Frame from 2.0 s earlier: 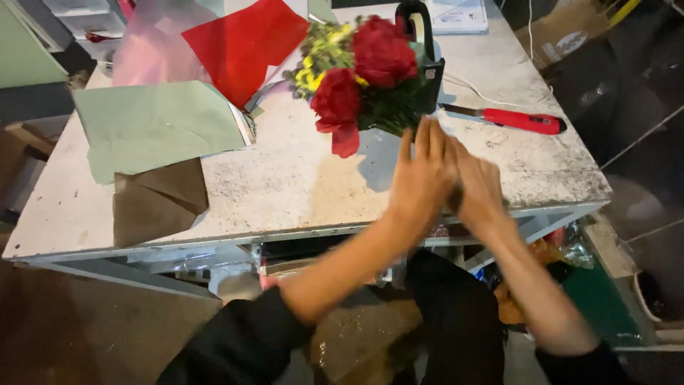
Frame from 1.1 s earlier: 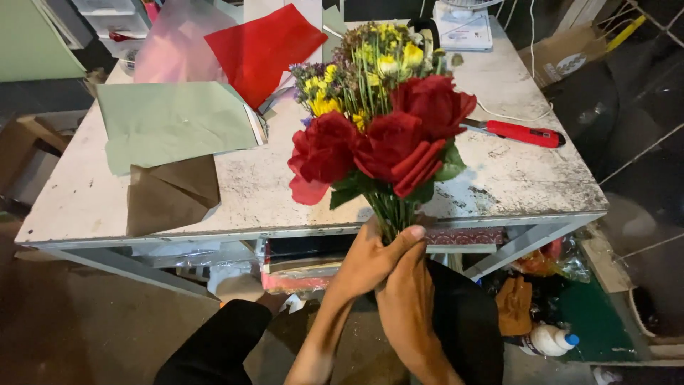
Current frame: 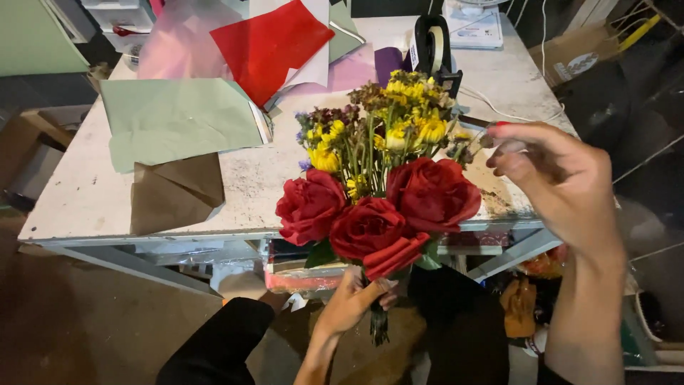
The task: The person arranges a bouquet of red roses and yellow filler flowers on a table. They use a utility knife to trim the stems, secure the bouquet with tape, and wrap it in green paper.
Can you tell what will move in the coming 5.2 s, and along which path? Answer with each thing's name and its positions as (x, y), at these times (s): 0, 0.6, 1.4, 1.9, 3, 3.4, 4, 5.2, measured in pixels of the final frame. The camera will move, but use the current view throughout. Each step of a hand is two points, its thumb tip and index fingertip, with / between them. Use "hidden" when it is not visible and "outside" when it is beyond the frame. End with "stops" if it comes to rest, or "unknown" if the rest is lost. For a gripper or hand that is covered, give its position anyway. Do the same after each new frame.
bouquet of red roses and yellow filler flowers: (379, 198) (393, 206) (419, 221) (405, 216) (387, 193) (390, 194) (390, 197) (378, 196)
left hand: (392, 281)/(391, 286) (395, 282)/(385, 297) (367, 313)/(370, 314) (382, 302)/(390, 304) (394, 271)/(398, 273) (393, 280)/(389, 293) (397, 282)/(396, 287) (398, 275)/(390, 287)
right hand: (500, 162)/(491, 135) (487, 141)/(484, 96) (438, 169)/(421, 122) (486, 106)/(487, 77) (449, 142)/(440, 107) (453, 146)/(449, 128) (455, 151)/(442, 126) unknown

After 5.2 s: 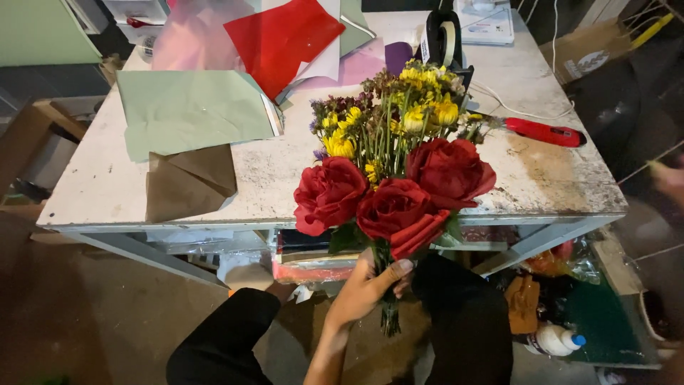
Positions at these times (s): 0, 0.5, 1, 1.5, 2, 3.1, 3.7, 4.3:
bouquet of red roses and yellow filler flowers: (393, 187) (404, 173) (411, 170) (422, 163) (410, 161) (442, 119) (410, 120) (399, 133)
left hand: (411, 263)/(404, 274) (419, 248)/(404, 253) (429, 250)/(413, 258) (432, 247)/(425, 262) (429, 251)/(419, 263) (416, 211)/(418, 176) (392, 188)/(392, 183) (378, 197)/(377, 189)

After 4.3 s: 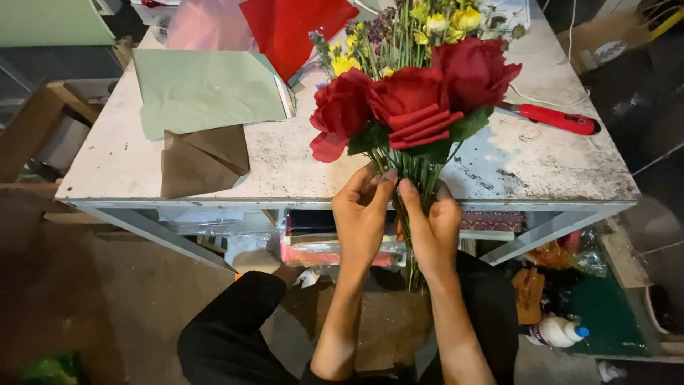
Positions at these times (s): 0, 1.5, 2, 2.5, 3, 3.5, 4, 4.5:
bouquet of red roses and yellow filler flowers: (415, 112) (424, 131) (409, 135) (406, 135) (408, 135) (423, 136) (431, 139) (414, 144)
left hand: (391, 176)/(390, 168) (374, 191)/(384, 180) (364, 176)/(371, 196) (373, 181)/(374, 193) (383, 198)/(379, 200) (382, 209)/(374, 209) (368, 229)/(360, 223) (373, 205)/(370, 207)
right hand: (407, 185)/(407, 200) (405, 205)/(401, 223) (396, 208)/(397, 226) (393, 208)/(395, 227) (396, 206)/(397, 218) (405, 209)/(395, 229) (410, 214)/(396, 239) (400, 228)/(390, 250)

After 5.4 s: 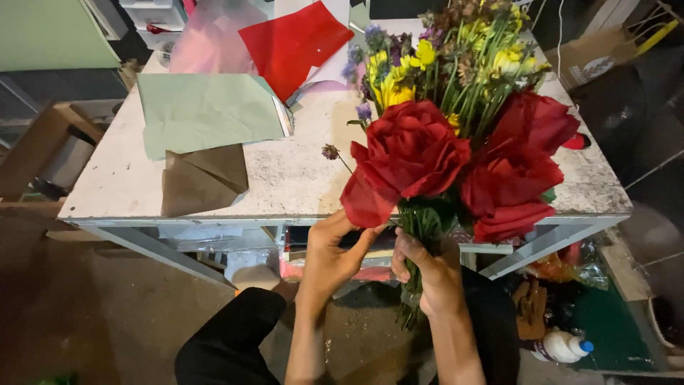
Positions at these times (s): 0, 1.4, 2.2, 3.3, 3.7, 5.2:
bouquet of red roses and yellow filler flowers: (454, 155) (440, 164) (518, 156) (463, 170) (457, 170) (483, 178)
left hand: (384, 223)/(388, 223) (379, 229)/(384, 229) (351, 195)/(356, 190) (342, 187)/(361, 169) (360, 153)/(359, 146) (391, 236)/(392, 237)
right hand: (404, 233)/(394, 248) (395, 235)/(402, 271) (442, 228)/(439, 237) (411, 246)/(412, 268) (407, 247)/(412, 271) (429, 253)/(420, 256)

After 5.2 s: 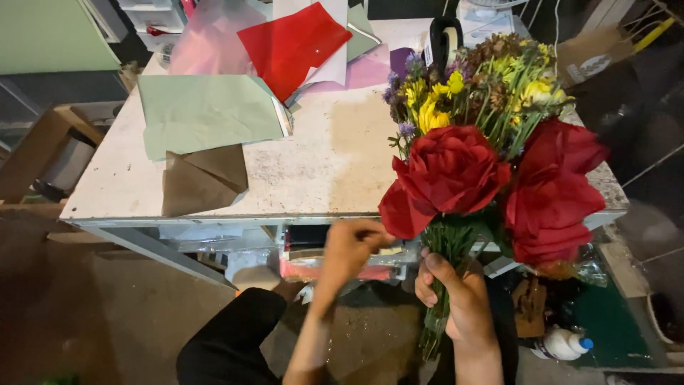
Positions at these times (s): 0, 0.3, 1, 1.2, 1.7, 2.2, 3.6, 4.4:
bouquet of red roses and yellow filler flowers: (483, 180) (510, 176) (450, 174) (448, 174) (400, 177) (366, 175) (322, 161) (347, 160)
left hand: (392, 238)/(393, 239) (430, 240)/(422, 238) (401, 227)/(401, 247) (409, 228)/(390, 251) (403, 241)/(399, 249) (404, 248)/(403, 253) (390, 202)/(403, 192) (404, 187)/(417, 159)
right hand: (430, 255)/(421, 258) (443, 250)/(440, 269) (415, 252)/(422, 275) (408, 263)/(424, 282) (400, 277)/(413, 277) (397, 265)/(404, 274) (407, 218)/(426, 209) (443, 194)/(445, 185)

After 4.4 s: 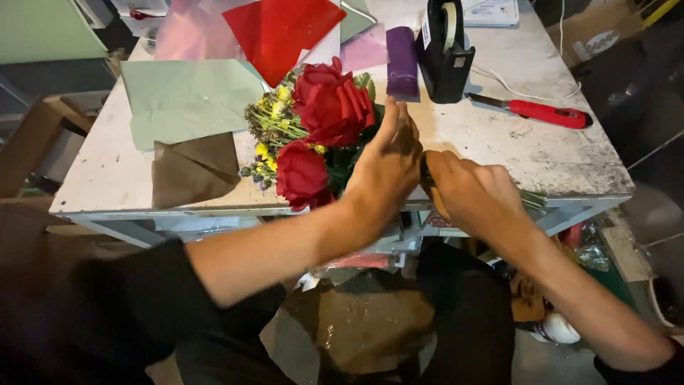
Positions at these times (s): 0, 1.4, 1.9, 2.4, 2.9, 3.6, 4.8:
bouquet of red roses and yellow filler flowers: (337, 144) (361, 113) (365, 111) (379, 108) (378, 104) (383, 114) (383, 104)
left hand: (396, 172)/(409, 142) (415, 113)/(413, 125) (409, 115)/(414, 125) (422, 115)/(425, 128) (422, 141)/(428, 123) (431, 117)/(431, 118) (432, 110)/(433, 108)
right hand: (436, 178)/(438, 169) (481, 153)/(477, 134) (450, 154)/(453, 122) (448, 146)/(444, 127) (449, 137)/(446, 119) (486, 33)/(480, 31) (459, 30)/(475, 38)

